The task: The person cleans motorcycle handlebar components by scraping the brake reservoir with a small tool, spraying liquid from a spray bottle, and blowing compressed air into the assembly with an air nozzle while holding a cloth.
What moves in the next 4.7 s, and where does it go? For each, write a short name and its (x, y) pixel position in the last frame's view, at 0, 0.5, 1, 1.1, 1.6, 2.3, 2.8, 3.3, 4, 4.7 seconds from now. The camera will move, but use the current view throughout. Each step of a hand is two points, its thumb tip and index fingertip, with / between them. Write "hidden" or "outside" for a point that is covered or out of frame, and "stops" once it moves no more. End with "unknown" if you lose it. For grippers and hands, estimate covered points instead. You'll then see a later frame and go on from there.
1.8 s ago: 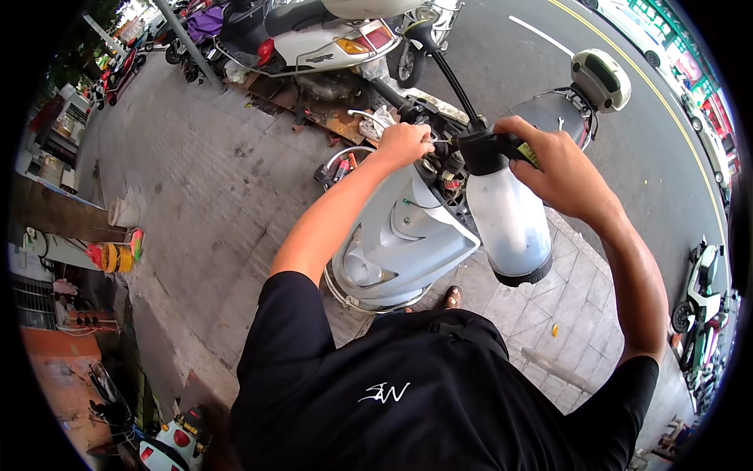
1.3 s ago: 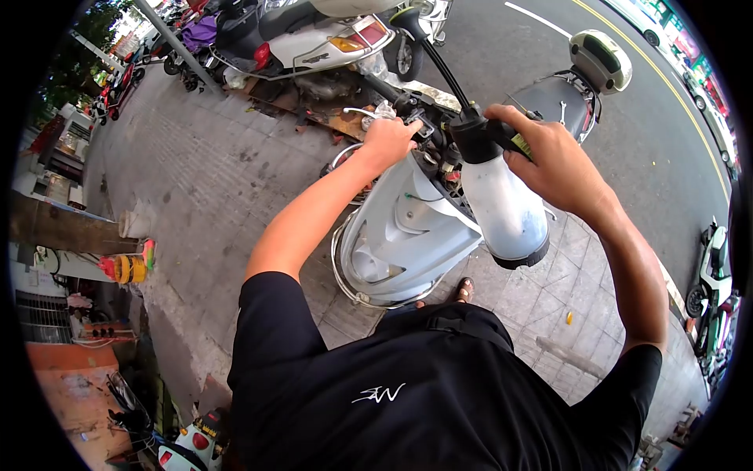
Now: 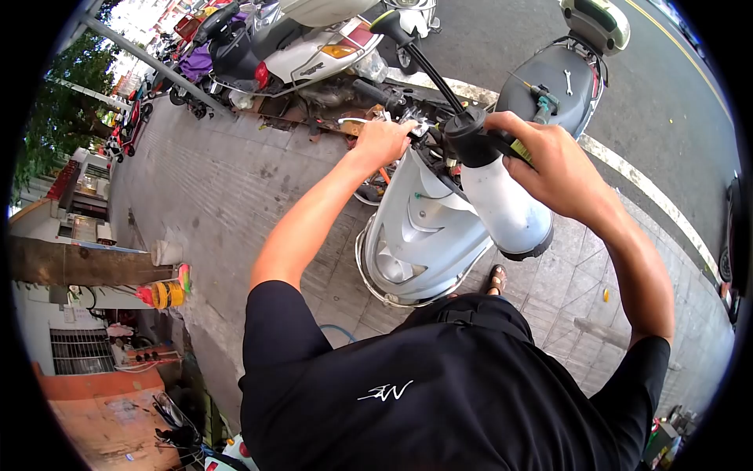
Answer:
white pump spray bottle: (497, 191) (495, 196) (490, 196) (489, 194) (495, 199) (492, 206) (364, 328) (326, 358) (375, 357) (381, 356)
left hand: (405, 141)/(410, 127) (395, 126)/(400, 116) (397, 129)/(409, 124) (400, 131)/(408, 125) (421, 142)/(415, 136) (402, 160)/(395, 161) (355, 337)/(351, 331) (329, 357)/(339, 355) (382, 359)/(384, 361) (335, 344)/(337, 341)
right hand: (521, 162)/(497, 128) (519, 170)/(500, 128) (516, 174)/(495, 131) (517, 175)/(497, 135) (518, 171)/(498, 132) (524, 205)/(507, 159) (390, 328)/(364, 312) (349, 366)/(335, 355) (496, 300)/(501, 293) (433, 297)/(434, 292)

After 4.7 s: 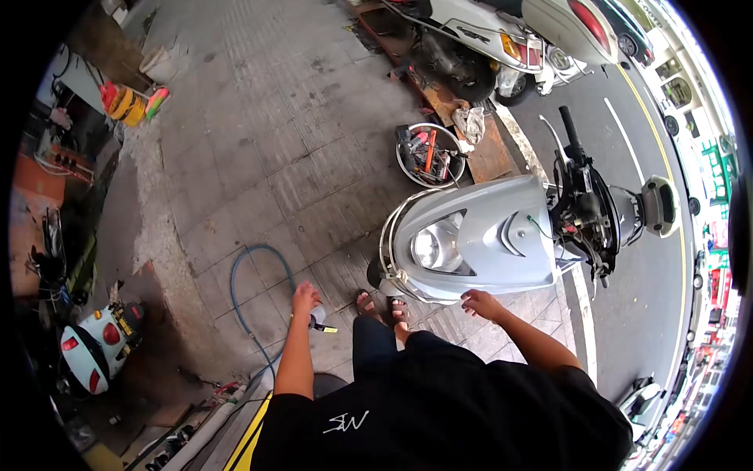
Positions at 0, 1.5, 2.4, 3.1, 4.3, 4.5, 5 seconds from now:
dirty white cloth: (469, 124) (469, 124) (470, 121) (416, 51) (419, 51) (449, 62) (465, 210)
left hand: (309, 284)/(308, 281) (355, 93)/(355, 97) (396, 121)/(396, 128) (396, 53)/(400, 59) (426, 55)/(429, 63) (454, 79)/(457, 85) (466, 239)/(474, 239)
right hand: (466, 302)/(463, 298) (438, 142)/(436, 149) (454, 119)/(455, 121) (398, 33)/(399, 29) (459, 22)/(463, 20) (506, 63)/(512, 61) (552, 232)/(563, 230)

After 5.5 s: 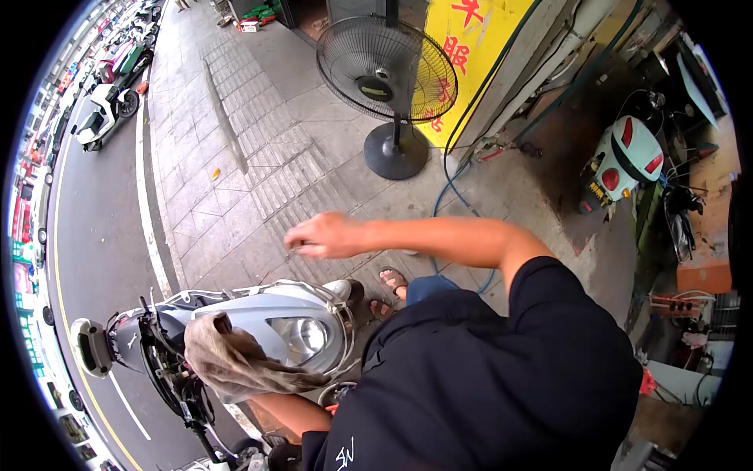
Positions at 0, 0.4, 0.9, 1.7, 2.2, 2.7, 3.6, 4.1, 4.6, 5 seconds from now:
dirty white cloth: (235, 360) (234, 379) (302, 405) hidden hidden (474, 384) (492, 391) (439, 405) (423, 420) (416, 425)
long blue air hose: (451, 184) (451, 184) (451, 184) (451, 184) (451, 184) (508, 198) (455, 356) (329, 268) (423, 296) (358, 350)
short red hose attachment: (491, 154) (491, 154) (491, 154) (491, 154) (491, 154) hidden hidden (360, 400) (391, 410) (359, 406)
left hand: (260, 334)/(255, 332) (242, 358)/(242, 361) (276, 396)/(274, 399) unknown
right hand: (311, 251)/(299, 244) (547, 98)/(548, 86) (568, 75)/(560, 65) unknown

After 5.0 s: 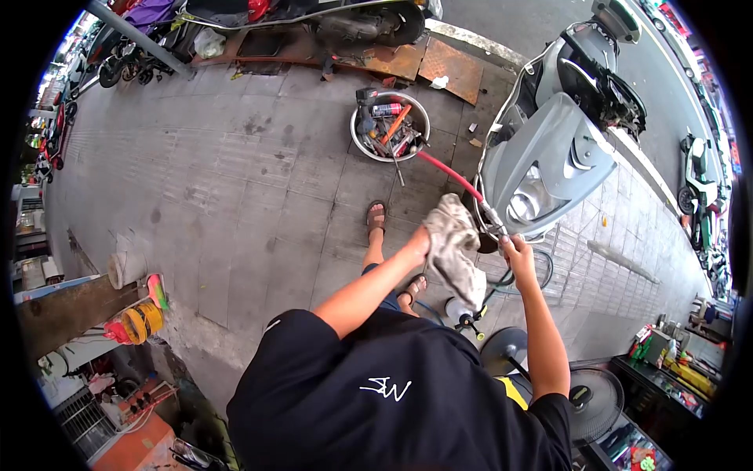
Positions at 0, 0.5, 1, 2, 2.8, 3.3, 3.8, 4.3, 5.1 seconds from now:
dirty white cloth: (454, 245) (357, 116) (375, 160) (355, 172) (354, 136) (375, 103) (459, 110) (543, 121) (565, 116)
long blue air hose: (541, 273) (475, 223) (496, 189) (453, 205) (438, 182) (541, 196) (600, 260) (621, 298) (627, 278)
short red hose attachment: (452, 174) (412, 184) (391, 195) (361, 180) (388, 125) hidden hidden hidden hidden
long-nozzle air blow gun: hidden hidden (421, 137) (421, 137) (431, 127) (416, 134) (466, 146) (540, 145) (557, 131)
left hand: (444, 219)/(452, 219) (380, 136)/(384, 137) (380, 170)/(383, 166) (350, 179)/(349, 177) (344, 128)/(350, 128) (359, 84)/(376, 90) (442, 76)/(456, 80) (521, 74)/(537, 88) (545, 56)/(558, 73)
right hand: (502, 238)/(501, 243) (468, 194)/(478, 201) (411, 165)/(412, 159) (426, 151)/(431, 146) (436, 141)/(438, 145) (454, 175)/(459, 164) (485, 181)/(495, 161) (560, 224)/(566, 197) (581, 209)/(579, 187)

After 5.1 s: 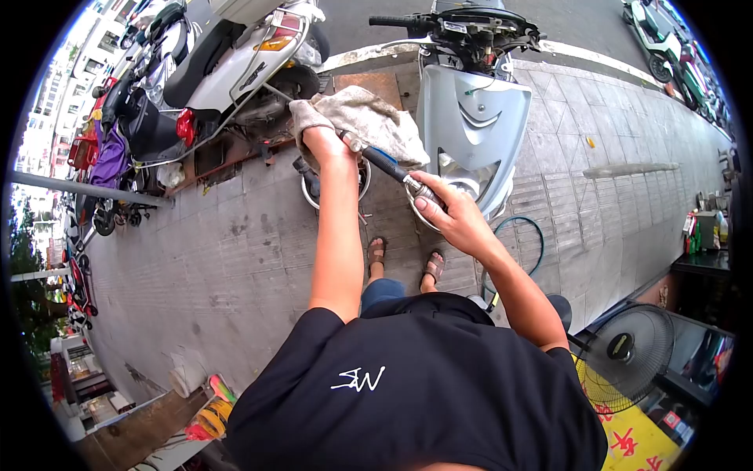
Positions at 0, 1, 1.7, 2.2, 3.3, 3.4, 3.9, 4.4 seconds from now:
dirty white cloth: (362, 122) (409, 108) (426, 123) (439, 77) (440, 22) (445, 23) (433, 37) (448, 25)
long blue air hose: (540, 238) (554, 226) (509, 229) (496, 187) (591, 158) (600, 163) (619, 168) (626, 163)
long-nozzle air blow gun: (359, 145) (418, 155) (505, 81) (527, 46) (548, 67) (548, 83) (550, 90) (529, 76)
left hand: (300, 96)/(327, 95) (420, 92)/(422, 86) (434, 118)/(433, 99) (411, 71)/(412, 66) (474, 34)/(470, 22) (472, 29)/(466, 21) (412, 18)/(416, 15) (471, 28)/(460, 20)
right hand: (416, 204)/(415, 179) (434, 197)/(449, 181) (493, 104)/(504, 102) (508, 61)/(519, 59) (565, 86)/(571, 84) (565, 101)/(570, 97) (571, 102)/(571, 107) (556, 88)/(561, 94)

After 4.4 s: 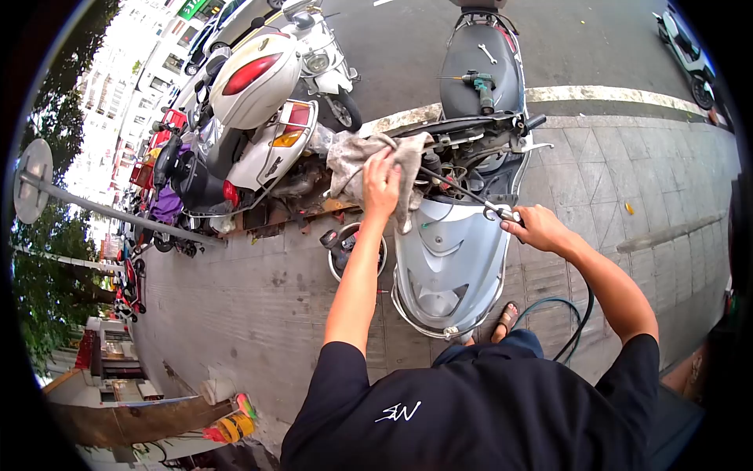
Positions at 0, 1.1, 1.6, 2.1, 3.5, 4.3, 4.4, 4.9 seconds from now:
dirty white cloth: (374, 168) (381, 180) (386, 178) (387, 176) (383, 179) (372, 273) (391, 241) (400, 202)
long blue air hose: (585, 318) (614, 226) (625, 189) (621, 173) (634, 183) (632, 198) (630, 197) (624, 205)
long-nozzle air blow gun: (482, 204) (496, 146) (496, 136) (491, 136) (495, 142) (508, 198) (504, 197) (501, 192)
left hand: (400, 165)/(393, 153) (413, 173)/(404, 162) (406, 178)/(401, 162) (407, 179)/(399, 164) (411, 183)/(404, 161) (327, 269)/(340, 256) (331, 261)/(344, 239) (373, 227)/(353, 213)
right hand: (504, 225)/(520, 225) (526, 150)/(524, 139) (521, 138)/(516, 127) (519, 136)/(512, 125) (530, 145)/(524, 136) (546, 194)/(541, 183) (543, 194)/(538, 183) (535, 195)/(536, 188)

